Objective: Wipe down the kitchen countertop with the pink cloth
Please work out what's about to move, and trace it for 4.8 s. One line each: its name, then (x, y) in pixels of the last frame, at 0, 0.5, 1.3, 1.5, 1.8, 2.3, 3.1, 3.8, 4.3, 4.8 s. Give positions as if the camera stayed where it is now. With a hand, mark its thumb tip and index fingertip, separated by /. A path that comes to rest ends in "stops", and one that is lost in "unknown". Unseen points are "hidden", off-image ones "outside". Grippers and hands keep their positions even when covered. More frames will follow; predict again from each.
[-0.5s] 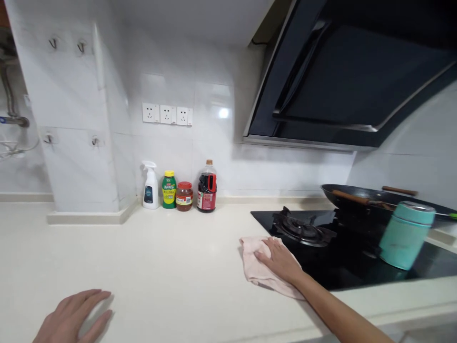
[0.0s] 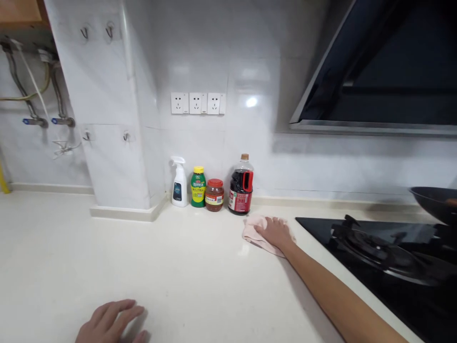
pink cloth: (264, 234) (198, 230) (150, 286) (223, 253) (317, 280) (229, 281) (335, 329) outside (297, 245) (259, 233)
right hand: (257, 226)/(265, 221) (192, 223)/(201, 216) (144, 286)/(147, 261) (217, 247)/(217, 236) (306, 274)/(303, 265) (214, 277)/(228, 252) (326, 321)/(324, 292) (381, 340)/(361, 309) (285, 235)/(288, 227) (248, 225)/(255, 219)

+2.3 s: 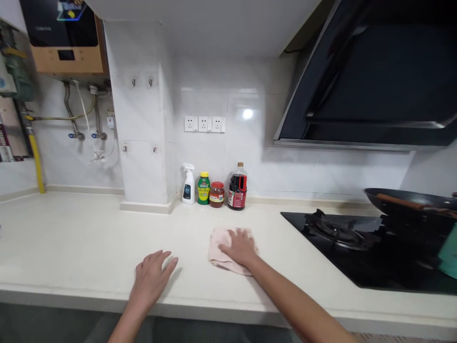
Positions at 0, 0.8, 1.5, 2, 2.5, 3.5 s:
pink cloth: (230, 251) (297, 274) (329, 290) (280, 231) (252, 224) (151, 248)
right hand: (219, 247)/(229, 233) (291, 268)/(293, 254) (322, 275)/(316, 263) (271, 224)/(274, 219) (244, 218)/(249, 214) (142, 248)/(149, 234)

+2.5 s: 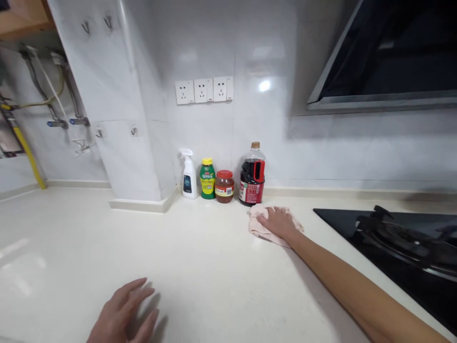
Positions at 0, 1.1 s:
pink cloth: (271, 225) (135, 262)
right hand: (260, 217)/(268, 211) (121, 264)/(134, 243)

